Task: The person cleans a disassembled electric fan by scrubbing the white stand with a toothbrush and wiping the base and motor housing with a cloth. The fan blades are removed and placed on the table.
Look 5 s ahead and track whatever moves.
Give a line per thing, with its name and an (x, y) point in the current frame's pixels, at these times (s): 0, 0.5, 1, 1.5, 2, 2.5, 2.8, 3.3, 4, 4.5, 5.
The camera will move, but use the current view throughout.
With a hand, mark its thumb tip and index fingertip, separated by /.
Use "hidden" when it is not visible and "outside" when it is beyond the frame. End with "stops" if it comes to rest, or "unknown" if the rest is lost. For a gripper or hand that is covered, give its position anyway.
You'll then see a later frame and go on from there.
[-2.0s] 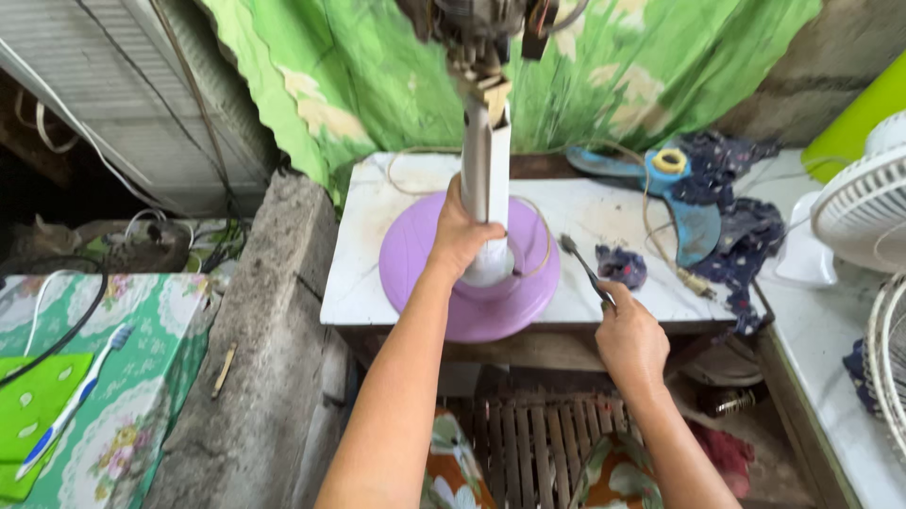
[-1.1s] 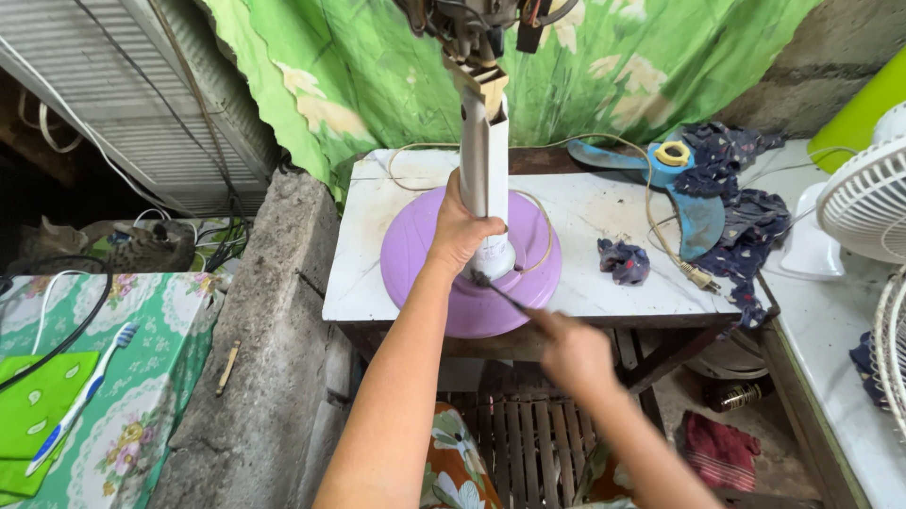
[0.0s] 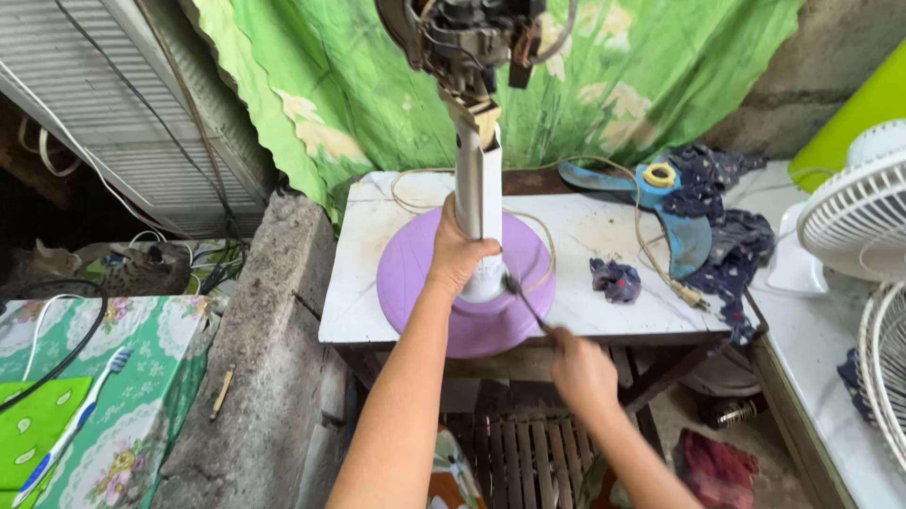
white fan stand with purple base: (478, 195) (480, 194) (480, 194) (477, 196) (478, 192) (478, 186) (480, 187) (494, 186) stops
black toothbrush: (534, 312) (534, 310) (553, 319) (528, 302) (510, 339) (547, 315) (566, 309) (536, 318) (543, 302) (530, 325) (545, 300)
left hand: (499, 242)/(474, 191) (497, 244)/(471, 191) (498, 244)/(471, 189) (498, 244)/(475, 193) (495, 240)/(468, 184) (500, 242)/(477, 187) (505, 235)/(465, 190) (519, 230)/(493, 184) (522, 227)/(494, 184) (523, 223)/(492, 179) (519, 224)/(491, 186)
right hand: (558, 333)/(547, 320) (560, 332)/(547, 315) (587, 360)/(573, 338) (554, 336)/(549, 323) (531, 370)/(519, 343) (581, 364)/(567, 335) (577, 347)/(573, 325) (559, 368)/(552, 329) (558, 353)/(551, 315) stops

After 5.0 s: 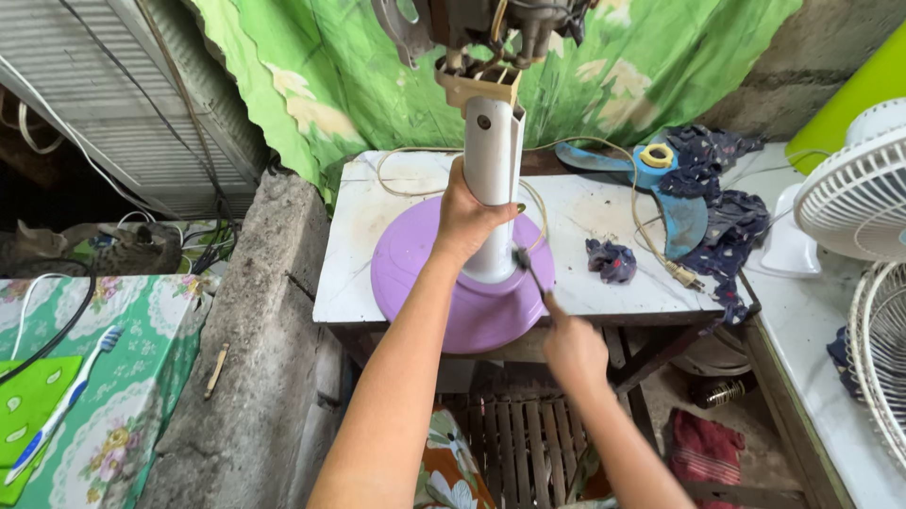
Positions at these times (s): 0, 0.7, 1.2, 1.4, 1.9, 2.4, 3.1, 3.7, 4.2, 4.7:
black toothbrush: (539, 287) (573, 295) (546, 292) (533, 284) (532, 263) (534, 283) (537, 265) (573, 309) (525, 284) (521, 262)
left hand: (514, 210)/(487, 171) (513, 188)/(459, 171) (522, 192)/(504, 161) (519, 189)/(497, 157) (517, 191)/(494, 155) (519, 193)/(497, 157) (521, 192)/(499, 158) (512, 170)/(462, 152) (508, 183)/(491, 145) (502, 180)/(482, 139)
right hand: (551, 335)/(542, 305) (587, 333)/(586, 303) (565, 343)/(559, 306) (551, 315)/(539, 277) (550, 317)/(536, 277) (555, 329)/(541, 285) (555, 318)/(540, 276) (598, 349)/(587, 318) (544, 315)/(532, 285) (533, 311)/(522, 271)

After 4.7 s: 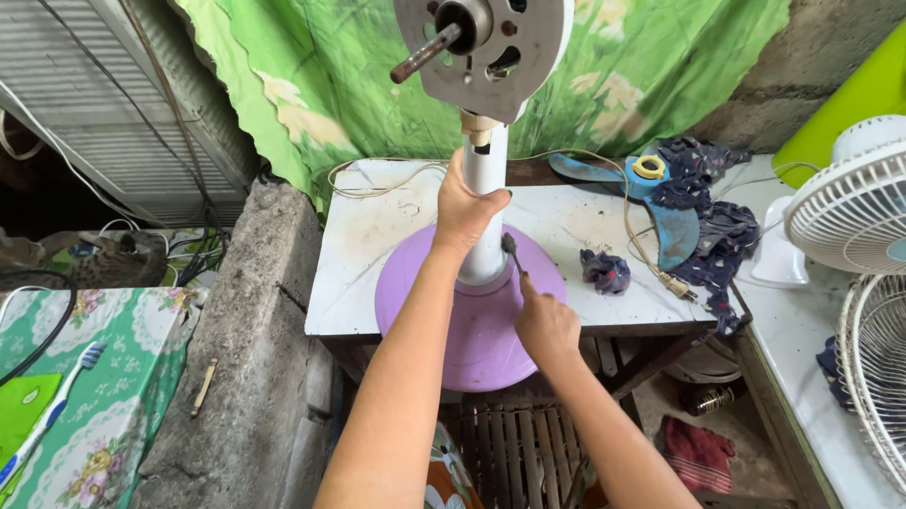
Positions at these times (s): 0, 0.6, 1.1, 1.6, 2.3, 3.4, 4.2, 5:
black toothbrush: (521, 270) (514, 299) (516, 300) (558, 308) (537, 287) (543, 284) (579, 349) (574, 298)
small dark patterned cloth: (604, 271) (604, 271) (604, 271) (604, 271) (604, 271) (604, 271) (604, 271) (531, 206)
right hand: (533, 320)/(522, 279) (537, 334)/(524, 292) (540, 336)/(524, 296) (578, 342)/(572, 326) (567, 303)/(547, 291) (580, 301)/(569, 285) (608, 389)/(596, 365) (538, 231)/(537, 211)

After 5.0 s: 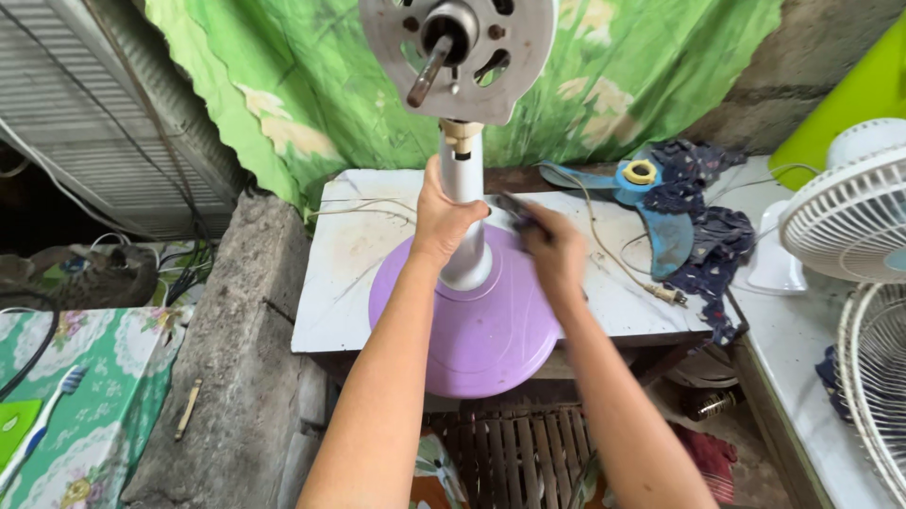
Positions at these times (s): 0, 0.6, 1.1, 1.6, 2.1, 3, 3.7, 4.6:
black toothbrush: (561, 299) (556, 256) stops
small dark patterned cloth: (518, 215) (487, 278) (496, 237) (506, 320) (540, 320) (499, 218) (473, 327) (494, 311)
right hand: (527, 240)/(526, 219) (505, 298)/(487, 282) (514, 254)/(496, 233) (540, 335)/(521, 321) (561, 338)/(540, 320) (519, 215)/(506, 189) (486, 361)/(471, 347) (502, 323)/(494, 301)

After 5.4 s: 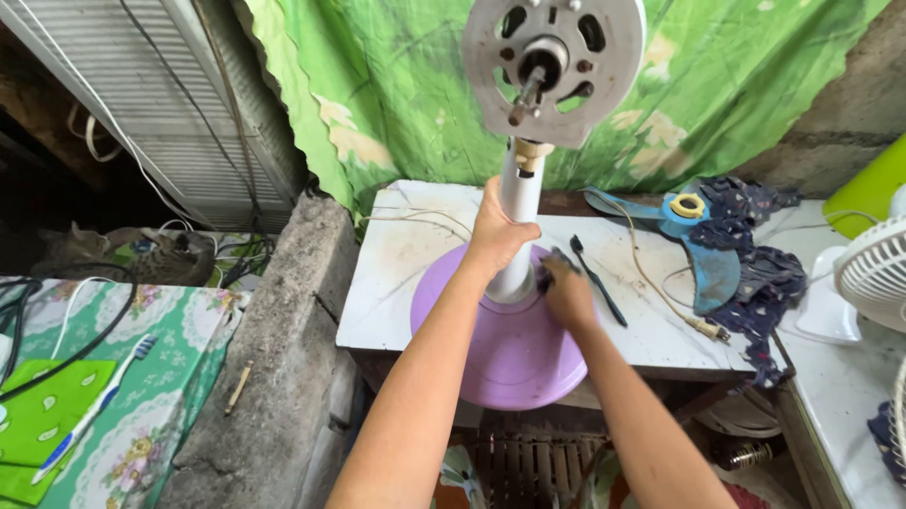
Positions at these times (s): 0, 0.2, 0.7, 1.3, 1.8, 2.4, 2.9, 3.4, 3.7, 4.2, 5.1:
small dark patterned cloth: (552, 269) (544, 317) (450, 272) (514, 306) (480, 300) (442, 294) (476, 342) (567, 312) (573, 288) (566, 295) (534, 203)
right hand: (558, 284)/(545, 263) (541, 341)/(536, 313) (447, 324)/(448, 292) (523, 335)/(516, 325) (432, 292)/(440, 266) (441, 321)/(443, 286) (425, 377)/(417, 352) (591, 324)/(570, 321) (538, 283)/(546, 260) (545, 304)/(552, 280) (557, 167)/(534, 187)

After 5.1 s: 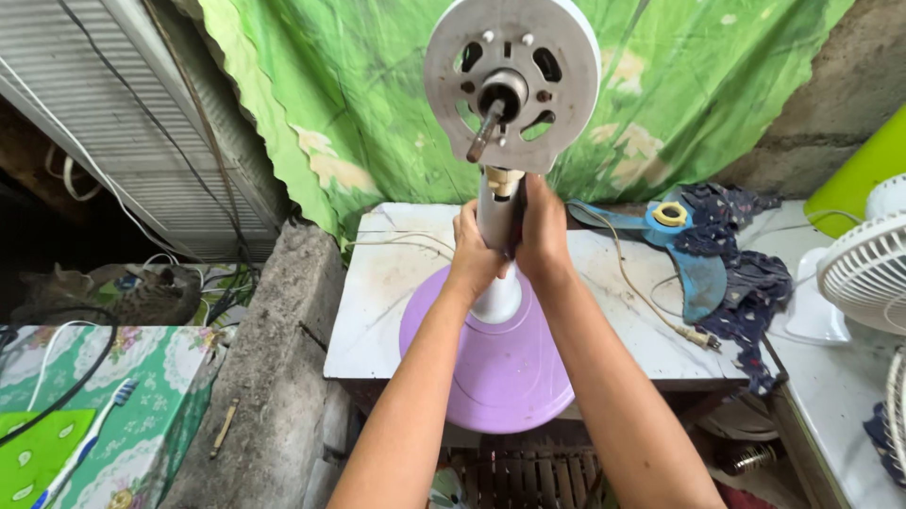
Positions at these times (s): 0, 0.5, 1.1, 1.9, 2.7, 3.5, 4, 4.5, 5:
white fan stand with purple base: (497, 218) (501, 219) (500, 218) (501, 214) (505, 208) (509, 214) (508, 201) (505, 207) (504, 212)
small dark patterned cloth: (517, 219) (519, 224) (511, 316) (510, 347) (519, 204) (527, 266) (498, 285) (453, 269) (447, 283)
left hand: (509, 255)/(485, 202) (506, 244)/(483, 178) (522, 196)/(502, 155) (522, 192)/(496, 146) (516, 197)/(501, 156) (516, 207)/(496, 153) (480, 280)/(478, 271) (479, 268)/(467, 249) (455, 289)/(456, 268)
right hand: (537, 182)/(516, 202) (538, 188)/(515, 186) (521, 353)/(510, 321) (540, 338)/(531, 342) (542, 167)/(515, 179) (518, 273)/(531, 247) (544, 297)/(540, 281) (514, 319)/(514, 306) (518, 326)/(514, 307)

